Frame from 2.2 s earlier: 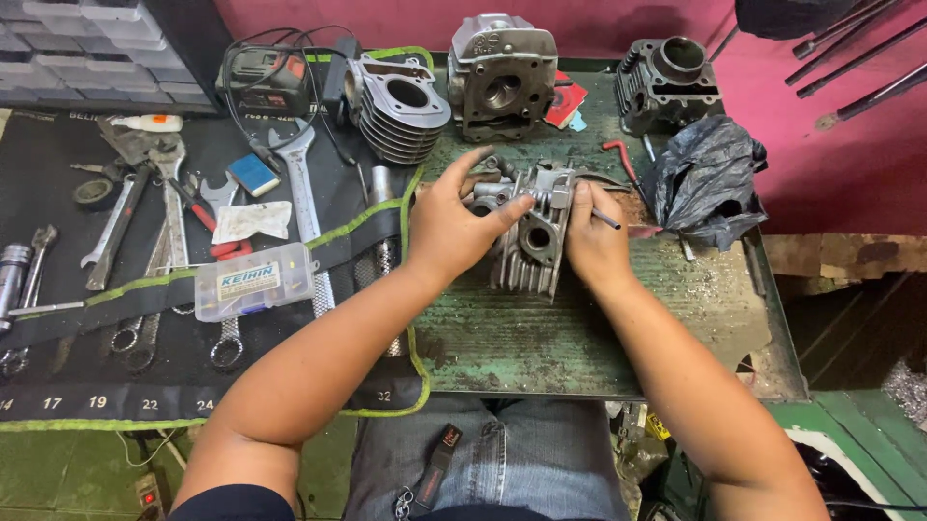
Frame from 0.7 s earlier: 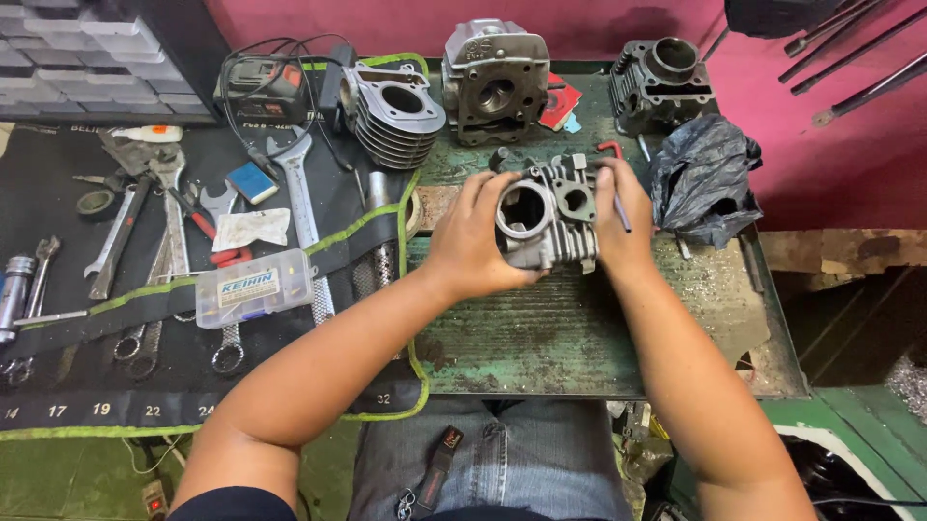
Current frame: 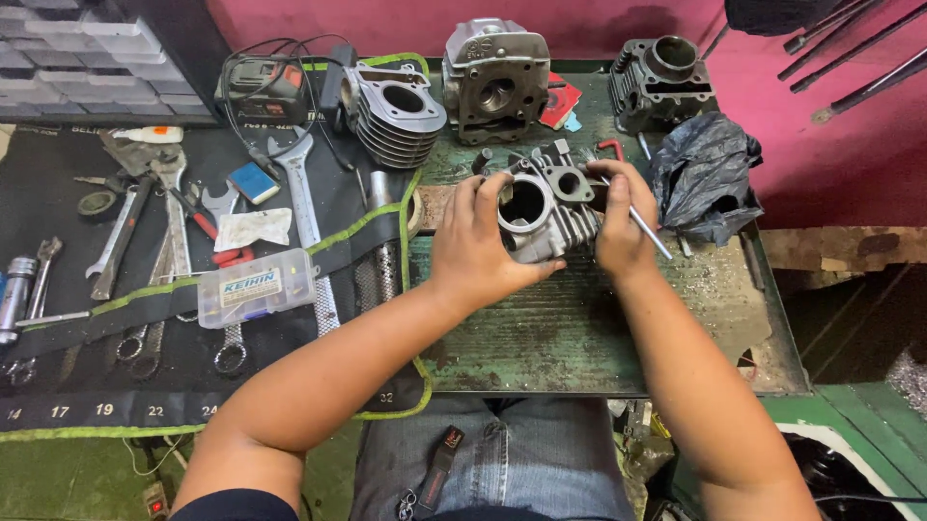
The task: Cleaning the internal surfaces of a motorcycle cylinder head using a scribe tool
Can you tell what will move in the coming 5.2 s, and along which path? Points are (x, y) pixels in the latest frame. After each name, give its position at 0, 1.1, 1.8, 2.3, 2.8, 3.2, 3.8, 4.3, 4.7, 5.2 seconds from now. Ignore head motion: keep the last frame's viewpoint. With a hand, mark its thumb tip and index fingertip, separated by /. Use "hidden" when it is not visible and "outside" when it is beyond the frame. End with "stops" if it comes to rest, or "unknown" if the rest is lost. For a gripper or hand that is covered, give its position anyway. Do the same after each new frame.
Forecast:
long thin metal scribe tool: (639, 220) (655, 210) (642, 207) (659, 218) (630, 249) (631, 261) (648, 260) (656, 245) (656, 232) (689, 167)
left hand: (547, 266)/(505, 177) (559, 266)/(510, 195) (554, 255)/(504, 187) (552, 260)/(508, 181) (560, 265)/(509, 196) (548, 263)/(520, 193) (541, 273)/(531, 208) stops
right hand: (621, 178)/(586, 167) (649, 171)/(597, 168) (643, 173)/(593, 172) (644, 170)/(615, 155) (585, 219)/(569, 222) (586, 213)/(577, 218) (601, 222)/(586, 232) (613, 201)/(596, 213) (603, 203)/(602, 201) (625, 155)/(617, 149)

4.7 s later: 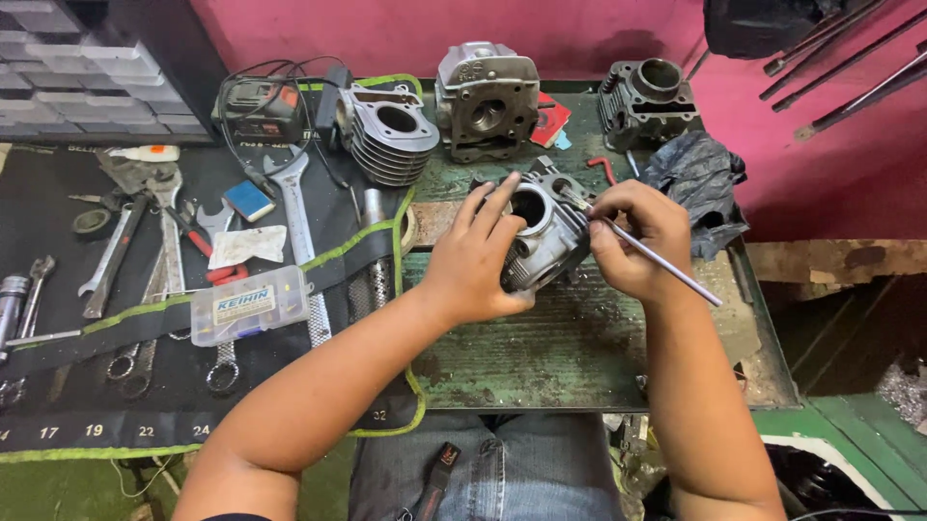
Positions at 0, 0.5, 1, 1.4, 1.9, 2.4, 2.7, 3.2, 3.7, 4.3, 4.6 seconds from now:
finned silver cylinder head: (549, 229) (551, 228) (549, 228) (547, 228) (545, 229) (544, 229) (545, 228) (547, 228) (548, 227) (541, 215) (533, 208)
long thin metal scribe tool: (643, 249) (672, 187) (665, 207) (653, 187) (643, 213) (647, 204) (647, 208) (658, 204) (653, 219) (620, 253) (631, 239)
left hand: (528, 290)/(519, 226) (526, 288)/(521, 225) (526, 289)/(520, 226) (522, 288)/(520, 225) (521, 290)/(520, 223) (521, 290)/(521, 224) (522, 289)/(520, 225) (521, 290)/(521, 225) (524, 290)/(520, 222) (549, 283)/(509, 210) (545, 278)/(500, 205)
right hand: (591, 221)/(590, 219) (610, 175)/(603, 170) (615, 192)/(597, 205) (604, 187)/(586, 204) (591, 205)/(579, 209) (598, 205)/(579, 214) (596, 200)/(580, 207) (608, 207)/(587, 222) (599, 216)/(582, 226) (560, 241)/(558, 246) (566, 222)/(562, 219)

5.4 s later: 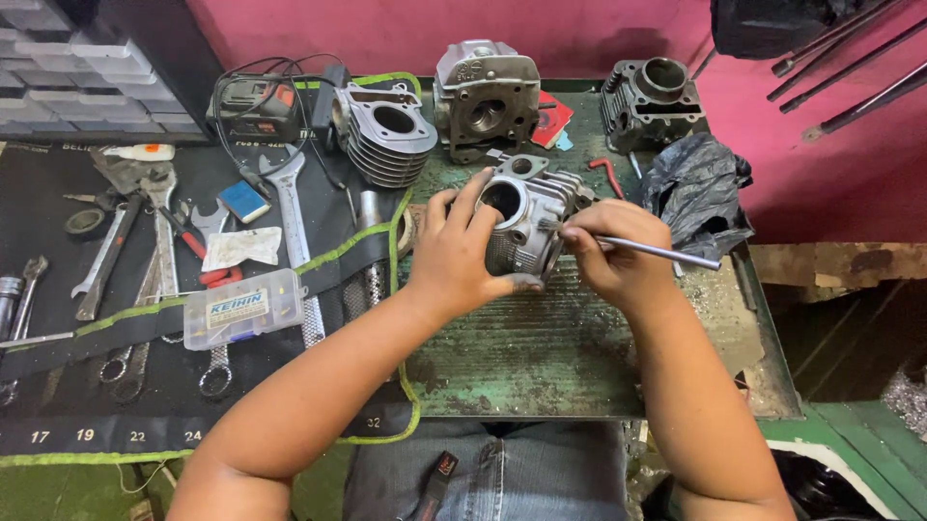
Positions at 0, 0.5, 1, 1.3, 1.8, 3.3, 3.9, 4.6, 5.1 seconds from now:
right hand: (566, 225)/(562, 233) (565, 240)/(567, 256) (573, 229)/(573, 243) (569, 233)/(568, 252) (577, 225)/(572, 238) (566, 237)/(564, 254) (576, 229)/(577, 243) (568, 237)/(569, 255) (569, 232)/(562, 242)

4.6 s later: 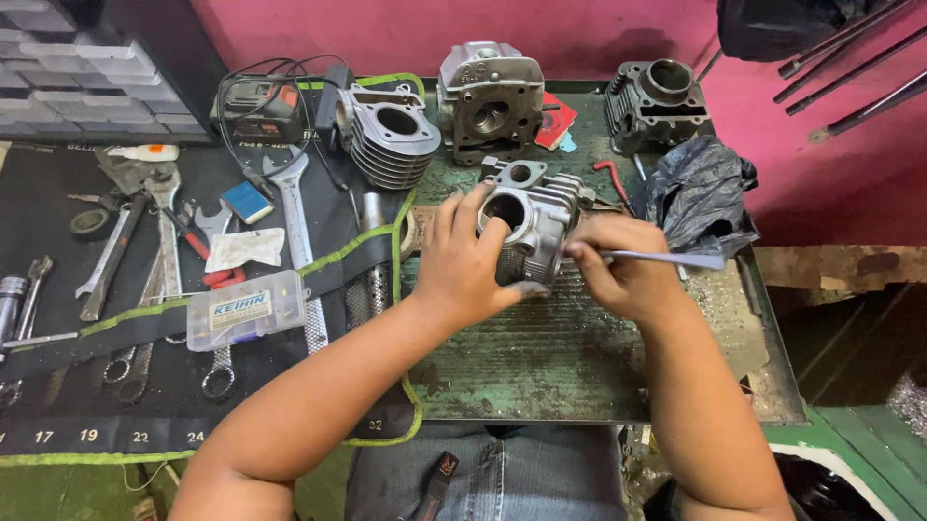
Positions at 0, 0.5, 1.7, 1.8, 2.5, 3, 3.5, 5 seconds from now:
long thin metal scribe tool: (640, 256) (644, 254) (641, 271) (647, 277) (647, 275) (648, 269) (647, 286) (643, 289)
right hand: (570, 242)/(571, 259) (571, 236)/(564, 247) (585, 246)/(572, 254) (576, 263)/(572, 277) (586, 254)/(581, 269) (587, 241)/(579, 240) (574, 263)/(577, 265) (576, 256)/(578, 265)

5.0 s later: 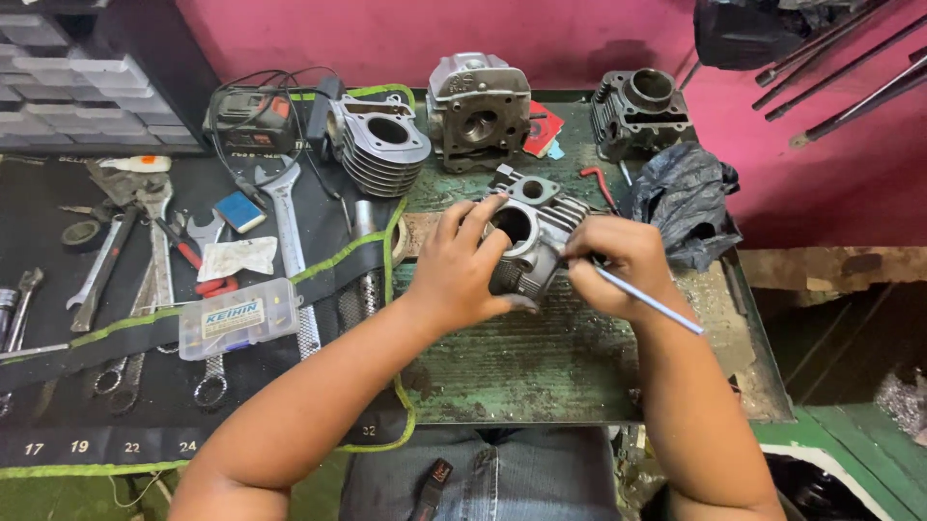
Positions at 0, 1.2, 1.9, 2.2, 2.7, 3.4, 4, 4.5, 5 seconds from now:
left hand: (524, 305)/(499, 244) (519, 290)/(490, 233) (521, 288)/(483, 229) (522, 288)/(483, 230) (520, 294)/(490, 237) (520, 288)/(481, 228) (528, 298)/(491, 237) stops
right hand: (565, 258)/(567, 267) (574, 259)/(578, 270) (570, 263)/(569, 268) (572, 258)/(572, 266) (577, 253)/(575, 259) (574, 254)/(568, 259) (587, 245)/(579, 250) (574, 258)/(570, 268) (568, 260)/(568, 267)

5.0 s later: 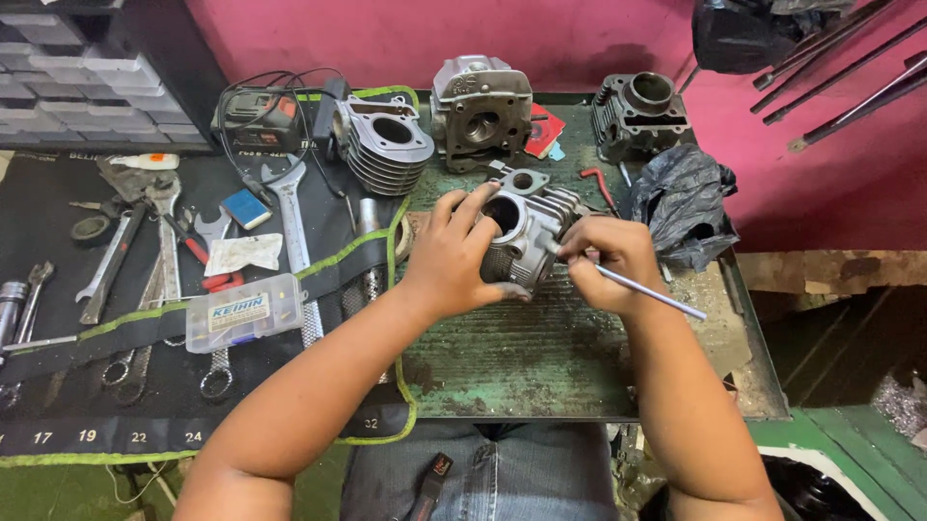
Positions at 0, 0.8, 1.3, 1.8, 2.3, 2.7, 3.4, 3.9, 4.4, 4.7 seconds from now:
long thin metal scribe tool: (627, 282) (631, 275) (627, 281) (624, 282) (619, 292) (619, 292) (606, 289) (617, 279) (615, 273) (631, 255)
left hand: (528, 291)/(491, 234) (527, 289)/(491, 234) (529, 292)/(492, 234) (527, 288)/(491, 231) (521, 285)/(487, 231) (522, 289)/(492, 235) (520, 294)/(494, 239) (508, 292)/(499, 241) (532, 304)/(502, 247) (537, 299)/(497, 243)
right hand: (566, 254)/(567, 260) (580, 243)/(576, 252) (574, 256)/(570, 265) (573, 251)/(567, 259) (558, 264)/(560, 274) (553, 274)/(556, 279) (550, 261)/(548, 260) (566, 247)/(557, 253) (579, 230)/(572, 221) (588, 223)/(575, 216)

